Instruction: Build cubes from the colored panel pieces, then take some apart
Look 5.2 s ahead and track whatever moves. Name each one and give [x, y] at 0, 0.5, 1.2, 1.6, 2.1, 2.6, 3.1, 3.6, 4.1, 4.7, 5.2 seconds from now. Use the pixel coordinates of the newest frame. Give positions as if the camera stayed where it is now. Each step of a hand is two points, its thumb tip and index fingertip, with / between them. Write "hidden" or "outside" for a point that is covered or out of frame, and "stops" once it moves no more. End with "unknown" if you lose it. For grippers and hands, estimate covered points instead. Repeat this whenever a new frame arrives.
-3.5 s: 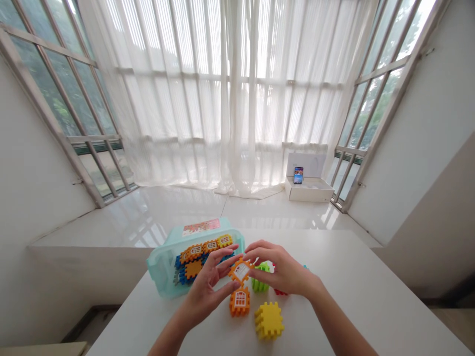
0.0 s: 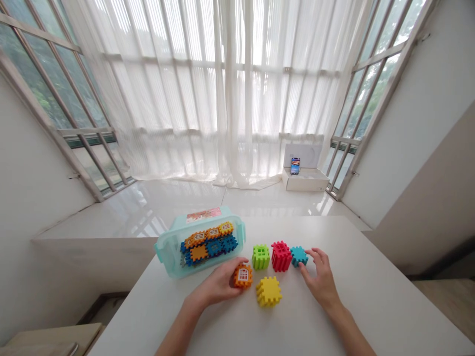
stack of teal panels: [298, 256] [299, 257] [300, 254] [325, 235] [336, 225] stops
left hand: [243, 289]/[250, 264] [242, 290]/[250, 265] [242, 289]/[250, 265] [243, 289]/[250, 263] [239, 290]/[248, 263] [244, 289]/[250, 263] [243, 290]/[250, 263] [240, 270]/[242, 262] [280, 241]/[281, 239] [281, 254]/[278, 253] [281, 258]/[277, 256]
right hand: [303, 262]/[306, 252] [296, 263]/[300, 251] [299, 260]/[302, 252] [323, 236]/[327, 232] [332, 227]/[338, 223] [317, 243]/[325, 231] [288, 262]/[285, 248] [288, 257]/[284, 242] [283, 263]/[283, 242] stops

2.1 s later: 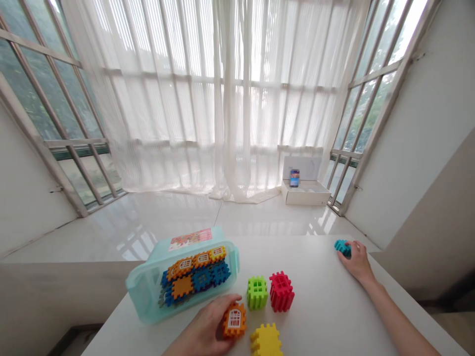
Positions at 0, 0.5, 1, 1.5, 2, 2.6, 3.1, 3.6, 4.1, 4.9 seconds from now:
stack of red panels: [281, 292] [281, 292] [281, 292] [280, 293] [282, 293] [282, 293] [283, 292] [284, 293] [286, 293] [309, 284]
left hand: [230, 342]/[241, 301] [235, 342]/[245, 303] [234, 343]/[244, 303] [231, 317]/[234, 304] [280, 276]/[281, 272] [282, 292]/[279, 290] [282, 298]/[277, 295] [285, 300]/[281, 297] [282, 298]/[279, 296] [303, 294]/[308, 288]
right hand: [339, 251]/[345, 246] [324, 276]/[333, 261] [290, 303]/[287, 283] [290, 294]/[285, 272] [285, 303]/[284, 273] [286, 306]/[283, 277] [287, 306]/[283, 276] [288, 305]/[283, 278] [287, 312]/[282, 278] [311, 299]/[303, 271]

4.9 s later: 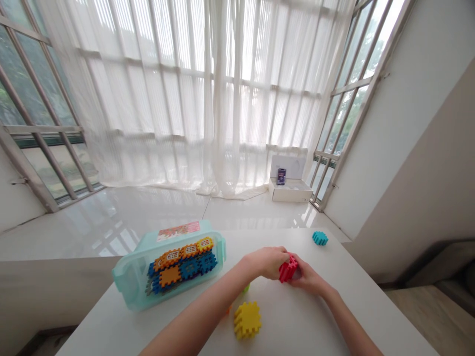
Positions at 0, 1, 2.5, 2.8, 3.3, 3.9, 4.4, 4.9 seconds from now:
stack of red panels: [288, 268] [295, 266] [291, 262] [291, 263] [298, 263] [295, 264] [290, 269] [286, 273]
left hand: [281, 276]/[286, 271] [287, 264]/[295, 263] [223, 273]/[226, 265] [226, 272]/[229, 267] [309, 271]/[309, 243] [300, 279]/[302, 244] [296, 289]/[298, 247] [289, 270]/[296, 268]
right hand: [288, 281]/[283, 258] [289, 273]/[299, 257] [288, 269]/[297, 254] [288, 270]/[296, 254] [291, 279]/[302, 250] [291, 279]/[297, 253] [290, 287]/[291, 263] [294, 289]/[290, 267]

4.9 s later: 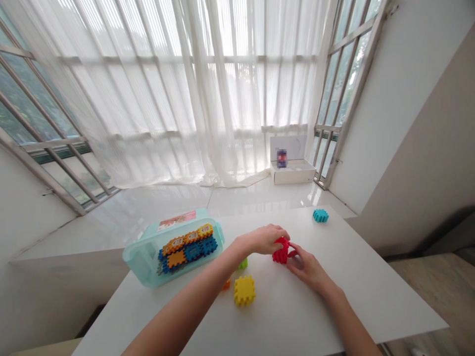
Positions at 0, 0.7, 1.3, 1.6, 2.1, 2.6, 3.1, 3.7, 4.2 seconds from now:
stack of red panels: [281, 250] [280, 250] [282, 250] [282, 250] [283, 250] [284, 251] [284, 251] [283, 251] [294, 248]
left hand: [281, 247]/[289, 245] [280, 250]/[288, 242] [279, 258]/[292, 236] [280, 257]/[293, 238] [280, 260]/[293, 239] [279, 260]/[293, 241] [279, 262]/[295, 238] [281, 254]/[282, 250] [296, 250]/[293, 243]
right hand: [289, 263]/[286, 245] [290, 262]/[287, 245] [282, 261]/[284, 241] [283, 260]/[284, 241] [283, 260]/[283, 241] [283, 261]/[284, 243] [283, 262]/[282, 244] [283, 262]/[284, 240] [296, 258]/[293, 236]

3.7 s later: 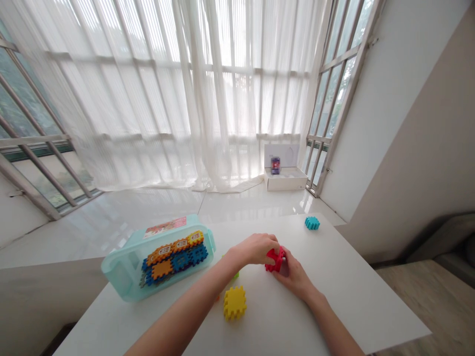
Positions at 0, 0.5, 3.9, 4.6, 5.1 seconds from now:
stack of red panels: [275, 260] [286, 256] [284, 254] [286, 254] [300, 247]
left hand: [273, 262]/[274, 259] [288, 259]/[286, 251] [268, 251]/[258, 260] [228, 245]/[228, 242] [200, 264]/[202, 260]
right hand: [275, 271]/[276, 249] [288, 267]/[285, 244] [289, 265]/[293, 243] [282, 265]/[294, 252] [297, 256]/[309, 244]

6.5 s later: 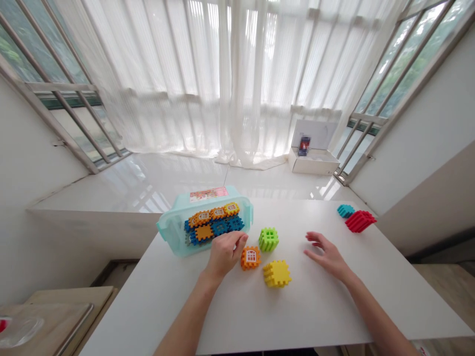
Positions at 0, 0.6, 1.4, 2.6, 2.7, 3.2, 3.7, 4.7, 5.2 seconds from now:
stack of green panels: [269, 239] [267, 240] [295, 231] [311, 230] [311, 229] [312, 230] [316, 227] [369, 242] [370, 241]
left hand: [244, 239]/[245, 240] [236, 234]/[239, 235] [237, 235]/[238, 236] [308, 219]/[303, 228] [309, 216]/[304, 226] [313, 215]/[306, 225] [316, 214]/[306, 219] [271, 220]/[269, 208] [249, 224]/[250, 217]
right hand: [307, 251]/[308, 236] [272, 255]/[269, 226] [296, 243]/[297, 221] [310, 241]/[313, 221] [310, 241]/[313, 221] [310, 241]/[313, 220] [315, 237]/[321, 220] [360, 248]/[376, 240] [362, 246]/[381, 240]

